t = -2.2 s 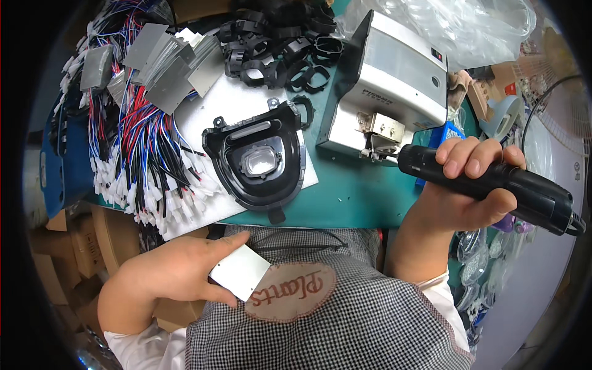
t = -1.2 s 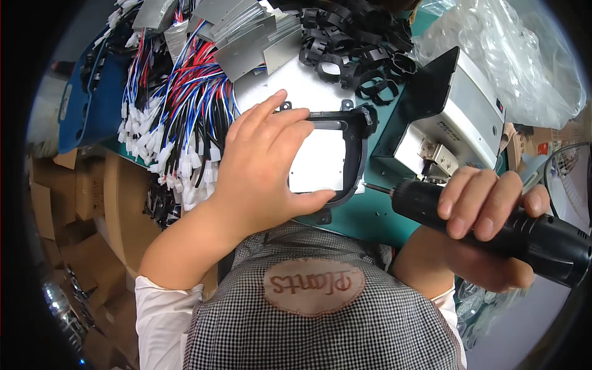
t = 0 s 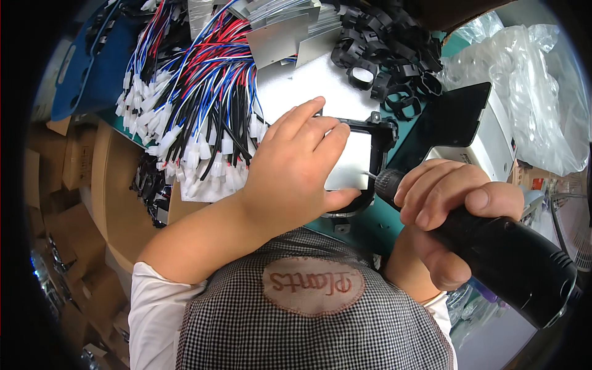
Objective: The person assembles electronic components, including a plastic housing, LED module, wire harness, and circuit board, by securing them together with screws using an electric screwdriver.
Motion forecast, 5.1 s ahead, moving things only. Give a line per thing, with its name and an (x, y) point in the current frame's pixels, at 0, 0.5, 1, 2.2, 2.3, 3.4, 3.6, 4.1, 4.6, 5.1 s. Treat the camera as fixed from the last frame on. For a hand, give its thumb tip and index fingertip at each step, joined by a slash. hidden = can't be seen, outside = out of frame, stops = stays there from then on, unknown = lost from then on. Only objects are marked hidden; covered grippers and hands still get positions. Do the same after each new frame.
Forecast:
black electric screwdriver: (476, 236) (518, 252) (517, 251) (463, 254) (466, 255) (449, 233) (503, 286) (492, 260) (471, 221) (457, 198)
black plastic housing: (350, 166) (346, 173) (343, 174) (358, 172) (359, 171) (357, 171) (342, 173) (135, 202) hidden hidden
silver LED board with wires: (348, 162) (348, 166) (351, 169) (355, 166) (356, 166) (352, 169) (328, 170) (137, 204) hidden hidden
left hand: (339, 188)/(346, 133) (341, 194)/(349, 136) (336, 192)/(358, 141) (332, 194)/(342, 134) (333, 194)/(342, 134) (336, 196)/(339, 138) (306, 205)/(289, 124) (125, 207)/(133, 201) (109, 187)/(114, 177) outside
right hand: (440, 308)/(482, 196) (528, 317)/(555, 237) (523, 280)/(541, 224) (434, 332)/(475, 191) (435, 336)/(479, 200) (444, 305)/(470, 177) (525, 358)/(566, 270) (533, 301)/(537, 239) (505, 237)/(493, 189) (437, 229)/(433, 180)

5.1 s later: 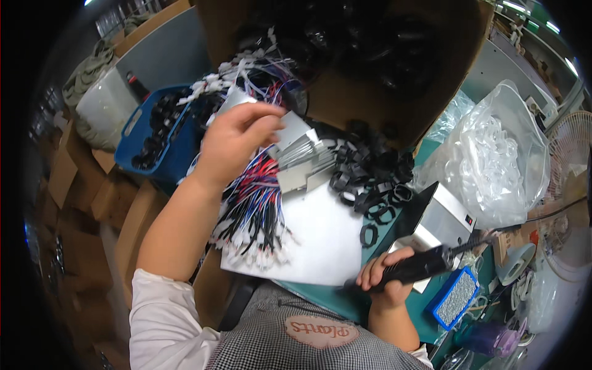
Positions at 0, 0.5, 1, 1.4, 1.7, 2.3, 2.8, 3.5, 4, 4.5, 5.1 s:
black electric screwdriver: (407, 269) (390, 285) (381, 285) (402, 283) (416, 295) (431, 296) (412, 299) (423, 293) (429, 286) (424, 281) (422, 281)
black plastic housing: hidden hidden (324, 41) (348, 181) (343, 247) (334, 266) stops
clear plastic lens: hidden hidden hidden hidden hidden hidden hidden (481, 155) (339, 221) (331, 266) (330, 265)
left hand: (274, 118)/(281, 114) (358, 33)/(355, 36) (344, 19)/(340, 22) (315, 225)/(316, 216) (302, 287)/(307, 281) (323, 276)/(342, 263) (482, 160)/(488, 153) (477, 149)/(480, 141) (346, 213)/(353, 209) (328, 264)/(329, 257) (319, 283)/(328, 269)
right hand: (390, 290)/(390, 260) (363, 295)/(360, 283) (355, 306)/(352, 281) (387, 308)/(377, 276) (407, 316)/(395, 291) (411, 331)/(404, 296) (381, 333)/(390, 299) (396, 324)/(397, 289) (414, 312)/(405, 277) (420, 305)/(408, 272) (418, 306)/(407, 273)

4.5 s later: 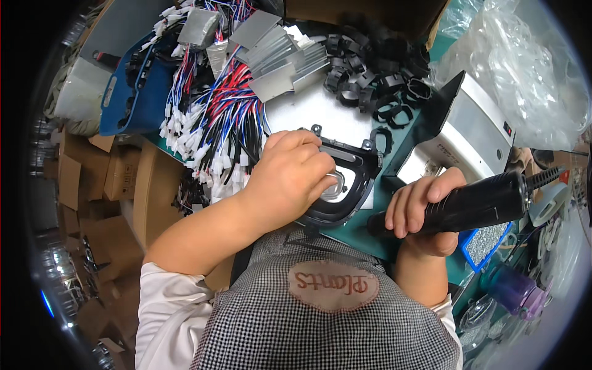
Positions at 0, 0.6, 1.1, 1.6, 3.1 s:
black plastic retaining ring: hidden hidden (374, 94) (334, 88) (331, 182)
left hand: (329, 182)/(328, 171) (322, 207)/(331, 188) (359, 116)/(377, 103) (325, 92)/(322, 79) (308, 191)/(314, 187)
right hand: (452, 245)/(436, 191) (450, 246)/(433, 193) (438, 252)/(428, 189) (435, 266)/(430, 196) (449, 245)/(432, 188)

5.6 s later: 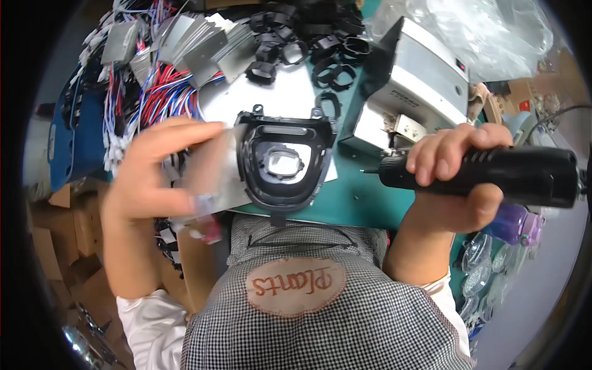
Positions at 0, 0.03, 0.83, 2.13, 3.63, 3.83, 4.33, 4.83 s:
black electric screwdriver: (481, 173) (484, 178) (417, 169) (509, 171) (478, 203) (471, 207) (360, 193) (309, 164)
silver LED board with wires: (211, 168) (231, 165) (283, 162) (291, 157) (277, 156) (277, 156) (288, 158) (291, 150)
left hand: (187, 207)/(203, 127) (216, 205)/(223, 130) (279, 187)/(287, 132) (281, 184)/(288, 128) (318, 195)/(339, 203) (318, 197)/(332, 188) (276, 194)/(269, 125) (279, 187)/(273, 126)
right hand: (492, 201)/(482, 127) (498, 216)/(486, 130) (465, 250)/(434, 112) (535, 194)/(524, 132) (547, 259)/(539, 164) (544, 266)/(541, 160) (441, 316)/(391, 120) (338, 269)/(319, 102)

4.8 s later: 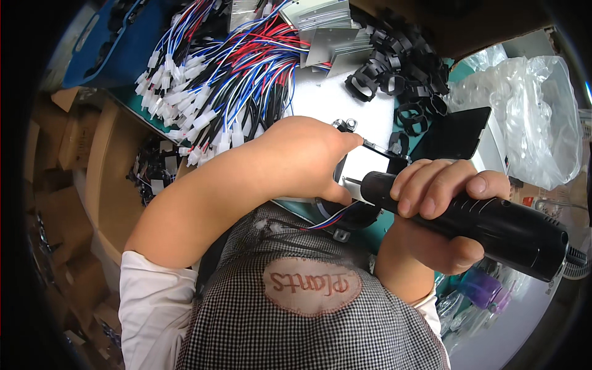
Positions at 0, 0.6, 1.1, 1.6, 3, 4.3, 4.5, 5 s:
black electric screwdriver: (467, 220) (454, 236) (500, 250) (490, 226) (482, 251) (504, 235) (507, 229) (518, 215)
black plastic housing: (363, 180) (353, 164) (353, 180) (126, 187) hidden hidden hidden hidden
silver LED board with wires: (364, 171) (356, 166) (351, 174) (127, 188) hidden hidden hidden hidden
left hand: (339, 199)/(352, 140) (337, 197)/(341, 153) (321, 199)/(335, 131) (119, 196)/(122, 189) (370, 208)/(378, 200) (467, 94)/(476, 77) (449, 16)/(454, 6) (439, 2)/outside
right hand: (470, 285)/(482, 185) (377, 282)/(412, 190) (529, 295)/(539, 219) (530, 257)/(525, 202) (506, 295)/(515, 235) (518, 257)/(512, 221) (517, 256)/(508, 220) (520, 243)/(513, 208)

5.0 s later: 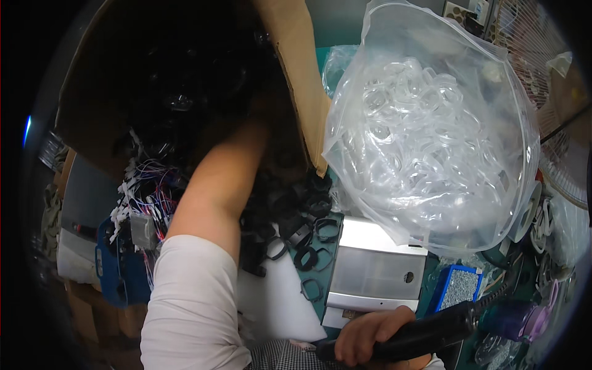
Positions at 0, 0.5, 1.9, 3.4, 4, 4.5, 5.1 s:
black electric screwdriver: (407, 338) (392, 355) (419, 354) (382, 316) (393, 336) (387, 336) (386, 336)
black plastic housing: hidden (214, 175) (269, 319) stops
clear plastic lens: hidden hidden hidden (209, 226) (272, 314) stops
left hand: (286, 92)/(287, 84) (196, 164)/(193, 124) (406, 148)/(412, 134) (217, 227)/(214, 201) (263, 315)/(257, 317) (274, 333)/(267, 318) (251, 277)/(250, 267)
right hand: outside/(388, 337) outside/(394, 339) outside/(410, 337) (368, 330)/(359, 303) (444, 339)/(406, 308) (438, 345)/(400, 311) (431, 345)/(396, 311)

